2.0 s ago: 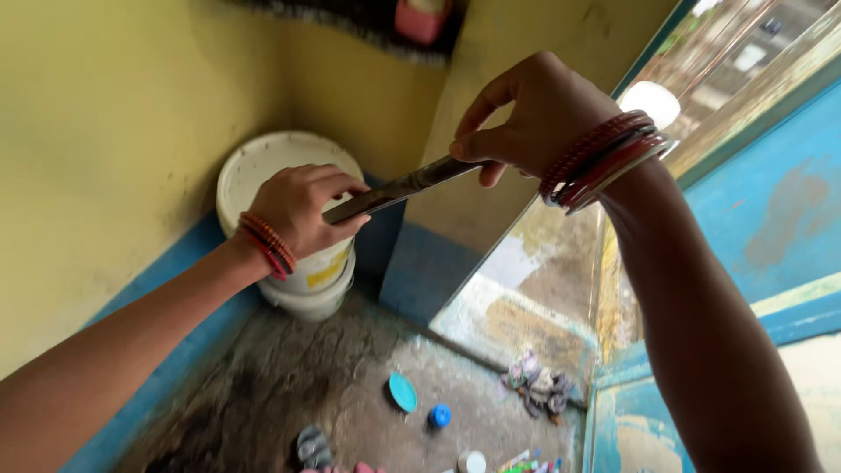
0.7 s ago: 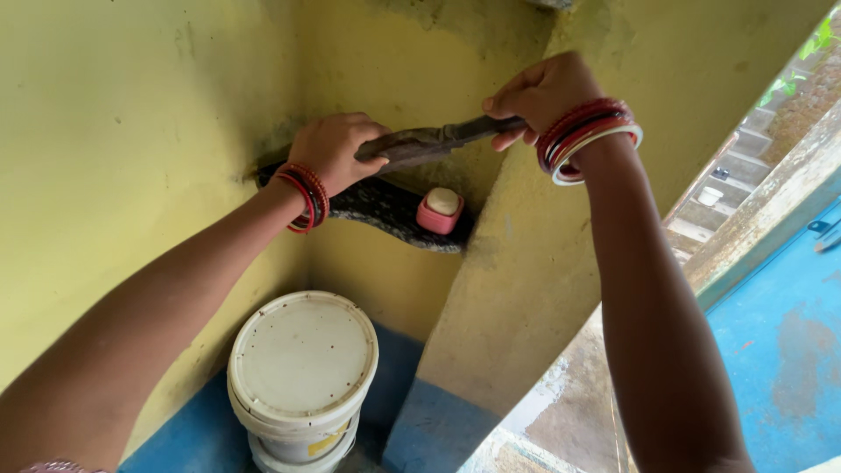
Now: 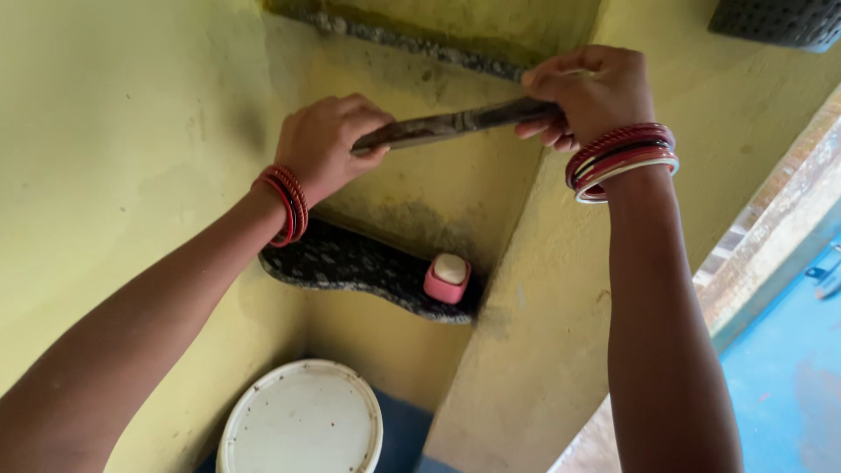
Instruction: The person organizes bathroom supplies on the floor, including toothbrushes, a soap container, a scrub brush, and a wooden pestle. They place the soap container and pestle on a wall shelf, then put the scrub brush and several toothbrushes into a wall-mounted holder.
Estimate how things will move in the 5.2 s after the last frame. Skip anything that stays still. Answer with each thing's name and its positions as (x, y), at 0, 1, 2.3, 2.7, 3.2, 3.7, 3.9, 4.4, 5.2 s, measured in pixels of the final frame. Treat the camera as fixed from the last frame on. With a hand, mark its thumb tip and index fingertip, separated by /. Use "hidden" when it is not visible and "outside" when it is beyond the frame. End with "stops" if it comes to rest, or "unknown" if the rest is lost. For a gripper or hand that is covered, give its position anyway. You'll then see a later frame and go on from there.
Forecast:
long dark wooden-handled tool: (444, 126) (518, 1) (463, 37) (456, 36) hidden hidden hidden hidden hidden
left hand: (382, 144)/(383, 129) (454, 6)/outside (409, 25)/(428, 13) (429, 114)/(452, 94) (448, 323)/(444, 314) (448, 438)/(443, 429) (454, 472)/(452, 463) outside outside
right hand: (530, 74)/(535, 80) outside (556, 64)/(536, 53) (528, 117)/(528, 85) (465, 268)/(462, 257) (450, 410)/(445, 400) (458, 446)/(454, 435) outside outside

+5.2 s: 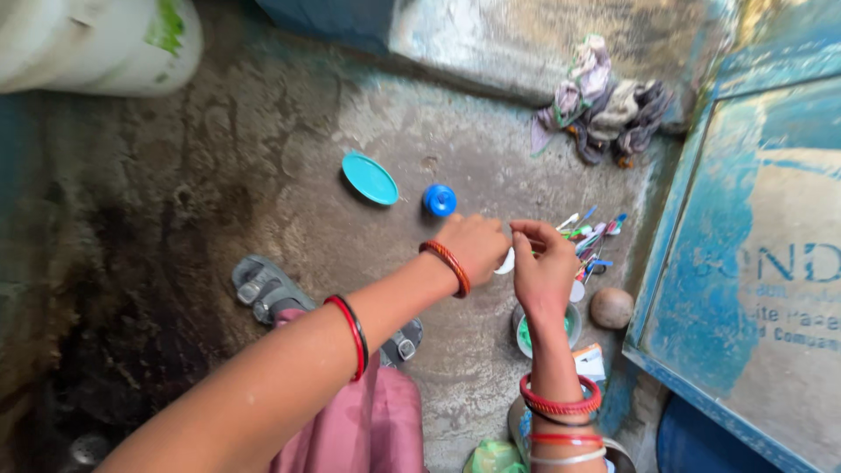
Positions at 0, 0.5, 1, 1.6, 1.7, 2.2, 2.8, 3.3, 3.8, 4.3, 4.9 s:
teal scrub brush: (369, 179) (369, 179) (369, 179) (364, 177) (362, 177) (382, 192) (430, 199) (435, 192) outside hidden hidden
left hand: (495, 258)/(494, 257) (437, 242)/(428, 237) (383, 211)/(378, 208) (346, 192)/(333, 169) (348, 196)/(334, 180) (374, 200)/(363, 191) (398, 197)/(386, 193) (409, 161)/(418, 179) outside/(79, 174) unknown
right hand: (518, 233)/(515, 223) (457, 238)/(461, 240) (415, 205)/(416, 202) (383, 196)/(383, 164) (385, 190)/(380, 162) (382, 195)/(394, 194) (457, 198)/(425, 217) (497, 188)/(423, 226) (406, 187)/(348, 146) unknown

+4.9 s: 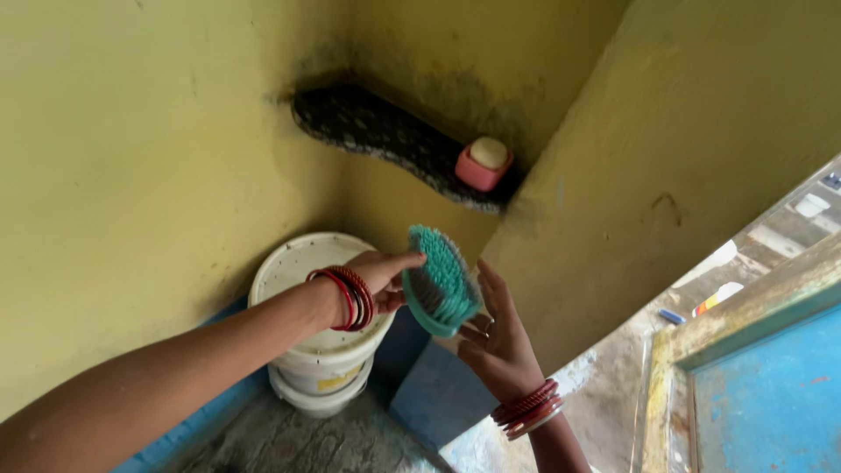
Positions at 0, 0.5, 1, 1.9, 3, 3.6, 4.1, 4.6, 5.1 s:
teal scrub brush: (440, 280) (438, 84) outside outside outside hidden hidden hidden hidden
left hand: (424, 257)/(420, 275) (430, 34)/(426, 86) outside outside outside (480, 150)/(494, 109) (449, 326)/(454, 306) outside/(457, 457) outside
right hand: (463, 346)/(484, 263) (445, 117)/(457, 32) outside outside outside (513, 83)/(510, 69) (475, 296)/(483, 298) (481, 440)/(484, 441) outside

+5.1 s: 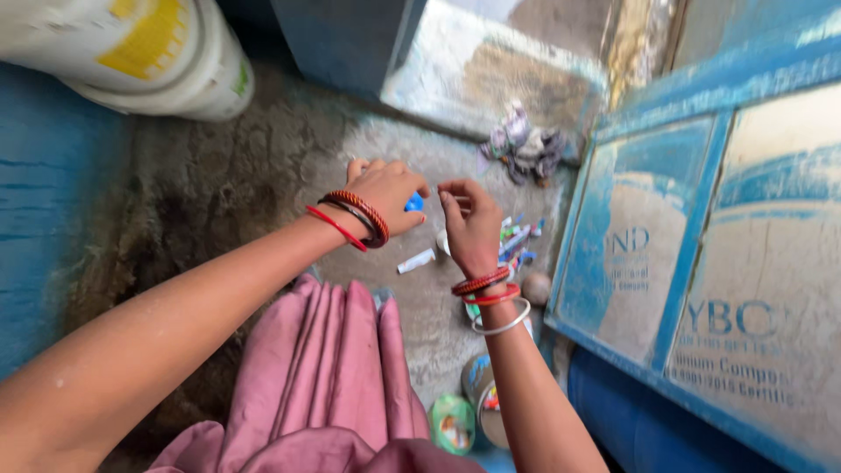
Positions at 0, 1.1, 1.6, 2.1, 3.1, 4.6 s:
white toothbrush with yellow bristles: hidden (512, 218) (512, 218) (506, 222) (505, 202) (511, 204)
green toothbrush: (497, 239) (497, 239) (497, 239) (497, 239) (492, 245) (484, 217)
left hand: (419, 222)/(421, 197) (482, 226)/(478, 218) (499, 235)/(496, 229) (488, 226)/(484, 224) (490, 209)/(489, 218) (497, 214)/(497, 220)
right hand: (442, 193)/(441, 188) (496, 223)/(496, 221) (496, 237)/(496, 236) (489, 233)/(496, 241) (496, 239)/(500, 243) (491, 224)/(485, 226)

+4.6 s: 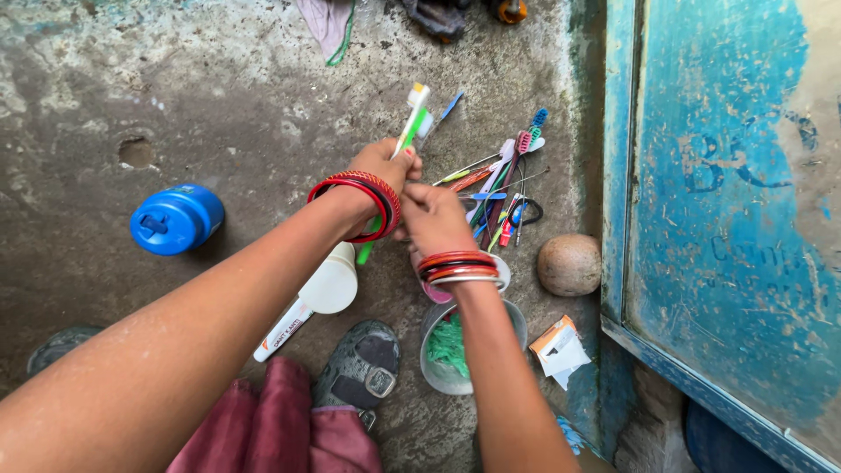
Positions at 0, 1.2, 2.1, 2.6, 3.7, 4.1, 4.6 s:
white toothbrush with yellow bristles: (406, 129) (431, 178) (339, 144) hidden hidden hidden hidden
green toothbrush: (398, 155) (429, 191) (368, 175) outside hidden hidden hidden
white toothbrush with orange handle: (491, 180) (495, 164) (398, 154) outside hidden hidden hidden
left hand: (410, 148)/(416, 163) (422, 207)/(425, 192) (383, 166)/(391, 200) outside/(12, 41) unknown
right hand: (394, 193)/(383, 200) (460, 162)/(454, 181) (361, 220)/(356, 250) outside unknown

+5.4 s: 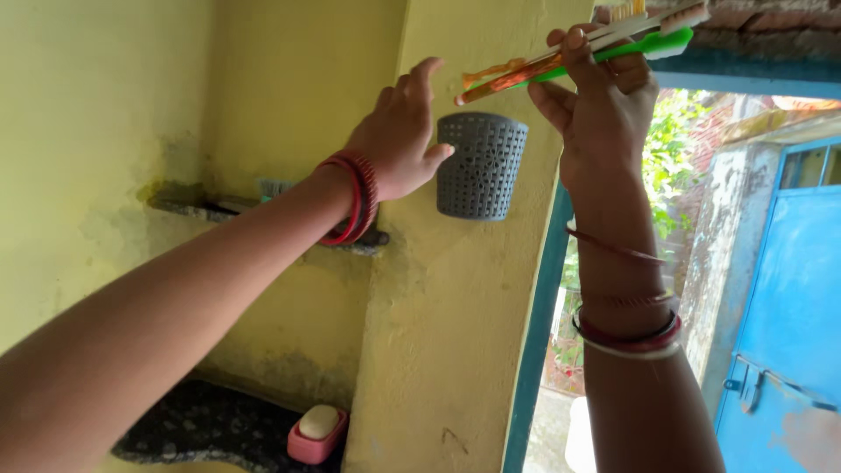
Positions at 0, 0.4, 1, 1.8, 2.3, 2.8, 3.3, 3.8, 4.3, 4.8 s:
white toothbrush with yellow bristles: (552, 53) (533, 70) hidden hidden (497, 104) (497, 104) hidden hidden hidden hidden
green toothbrush: (607, 55) (552, 75) (505, 81) (523, 108) (523, 108) (523, 108) hidden hidden hidden hidden
white toothbrush with orange handle: (585, 51) (545, 66) (493, 82) (501, 98) (501, 98) (501, 98) hidden hidden hidden hidden
left hand: (451, 150)/(430, 60) (472, 135)/(471, 116) (471, 145)/(467, 115) (483, 171)/(483, 121) (490, 214)/(500, 133) (398, 380)/(402, 301) outside outside outside outside
right hand: (577, 35)/(578, 41) (525, 68)/(529, 66) (481, 110)/(509, 105) (485, 122)/(517, 140) (493, 180)/(537, 145) (405, 341)/(419, 309) outside outside outside outside

